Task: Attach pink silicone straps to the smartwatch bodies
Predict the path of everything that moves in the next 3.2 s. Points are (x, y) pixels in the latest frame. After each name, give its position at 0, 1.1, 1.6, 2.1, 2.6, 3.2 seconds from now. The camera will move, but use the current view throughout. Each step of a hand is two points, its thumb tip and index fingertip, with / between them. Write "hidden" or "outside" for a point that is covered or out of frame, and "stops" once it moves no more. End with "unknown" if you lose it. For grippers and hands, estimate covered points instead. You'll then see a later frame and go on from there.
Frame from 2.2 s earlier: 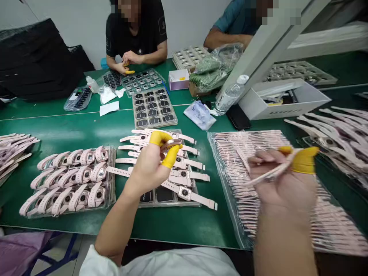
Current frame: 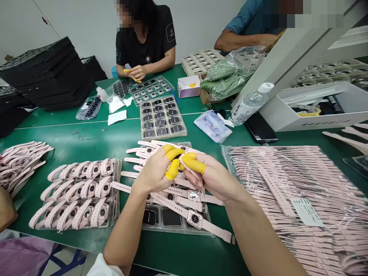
rose-gold smartwatch body: (175, 157) (127, 147) (151, 147) (175, 160) (176, 159) hidden
pink perforated strap: (189, 169) (156, 160) (162, 176) (167, 180) (171, 183) hidden
pink buckle strap: hidden (180, 174) (186, 161) (178, 170) (180, 168) (184, 168)
left hand: (178, 164)/(188, 155) (133, 143)/(130, 144) (157, 149)/(159, 139) (168, 165)/(183, 152) (170, 165)/(184, 150) (178, 168)/(180, 154)
right hand: (180, 156)/(188, 172) (173, 166)/(183, 185) (176, 161)/(182, 173) (172, 169)/(183, 183) (178, 159)/(189, 183) (179, 162)/(192, 179)

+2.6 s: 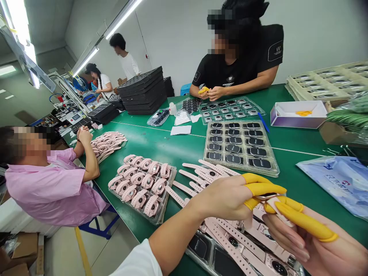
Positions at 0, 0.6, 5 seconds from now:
rose-gold smartwatch body: (267, 197) hidden (228, 262)
rose-gold smartwatch body: (198, 248) (198, 248) (286, 189)
pink perforated strap: (248, 221) hidden (210, 239)
pink buckle strap: (278, 210) (280, 214) outside
left hand: (255, 200)/(285, 192) (269, 209)/(275, 194) (304, 201)/(289, 193)
right hand: (281, 198)/(291, 238) (275, 203)/(292, 237) outside

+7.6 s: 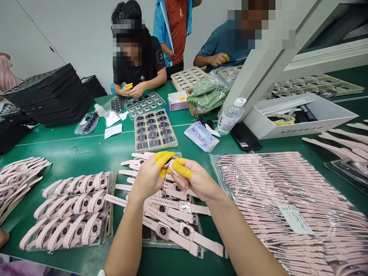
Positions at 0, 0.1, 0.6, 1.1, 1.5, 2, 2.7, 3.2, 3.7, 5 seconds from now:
rose-gold smartwatch body: (169, 163) (170, 164) (171, 162) (169, 164) (163, 163) (126, 156) (171, 164) (171, 163) (172, 168) (138, 230)
pink perforated strap: (176, 172) (177, 172) (179, 169) (180, 173) (181, 179) (153, 167) (170, 186) (172, 183) hidden hidden
pink buckle strap: hidden hidden hidden hidden (193, 195) (191, 196) (177, 173) (178, 173) (184, 186) (152, 231)
left hand: (165, 166)/(176, 154) (165, 166)/(176, 155) (166, 166)/(179, 153) (170, 169)/(178, 159) (174, 165)/(168, 160) (128, 150)/(123, 154) (165, 168)/(180, 155) (167, 167)/(180, 154) (173, 173)/(179, 161) (126, 227)/(127, 229)
right hand: (174, 163)/(175, 174) (173, 164)/(175, 175) (176, 159)/(178, 171) (175, 158)/(174, 172) (174, 161)/(174, 172) (170, 169)/(180, 183) (168, 167)/(176, 178) (173, 163)/(178, 174) (171, 165)/(182, 176) (166, 224)/(165, 233)

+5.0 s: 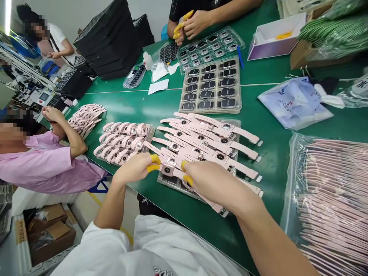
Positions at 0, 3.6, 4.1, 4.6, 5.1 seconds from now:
pink buckle strap: (181, 176) hidden hidden (184, 182) (184, 182)
right hand: (196, 175)/(192, 181) (270, 129)/(262, 127) (272, 133)/(263, 131) (268, 128)/(261, 125) (262, 128)/(259, 124)

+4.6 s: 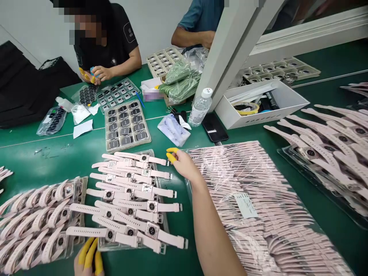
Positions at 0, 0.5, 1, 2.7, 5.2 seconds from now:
rose-gold smartwatch body: (131, 232) (131, 232) (127, 237) (364, 158) hidden
rose-gold smartwatch body: (110, 235) (110, 235) (102, 244) (345, 132) hidden
pink perforated strap: (109, 224) (109, 224) (100, 227) hidden hidden
pink perforated strap: (86, 232) (86, 232) (73, 242) (363, 107) hidden
pink buckle strap: (127, 240) (127, 240) (125, 246) (347, 161) hidden
clear tray of pink watches: (131, 199) (131, 199) (124, 204) outside hidden
left hand: (102, 253)/(99, 244) (103, 254)/(101, 235) (73, 275)/(84, 244) outside (159, 88)/(158, 87)
right hand: (168, 155)/(166, 152) (167, 154)/(165, 151) (176, 142)/(170, 144) (202, 132)/(195, 133) (198, 137)/(191, 143)

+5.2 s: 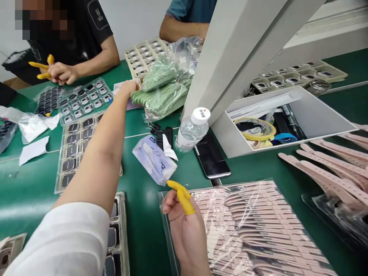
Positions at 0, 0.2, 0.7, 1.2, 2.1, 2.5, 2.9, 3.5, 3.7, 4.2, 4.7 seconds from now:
small yellow finger cot: hidden hidden (118, 83) (95, 241) (127, 246) (127, 251) (126, 261) (126, 255) (127, 267) (124, 262) (133, 264)
left hand: (139, 95)/(138, 93) (140, 91)/(137, 90) (126, 92)/(125, 89) (91, 244)/(98, 231) (123, 251)/(127, 256) (127, 245)/(130, 244) (127, 260)/(127, 255) (128, 265)/(126, 257) outside/(125, 262) (127, 261)/(126, 261) (136, 275)/(129, 255)
right hand: (182, 189)/(172, 197) (181, 190)/(171, 197) (166, 196)/(165, 187) (139, 206)/(148, 190) (125, 259)/(132, 229) (123, 273)/(135, 235) outside/(135, 239) (124, 267)/(133, 235) (122, 274)/(134, 239) (120, 275)/(132, 238) (126, 274)/(137, 240)

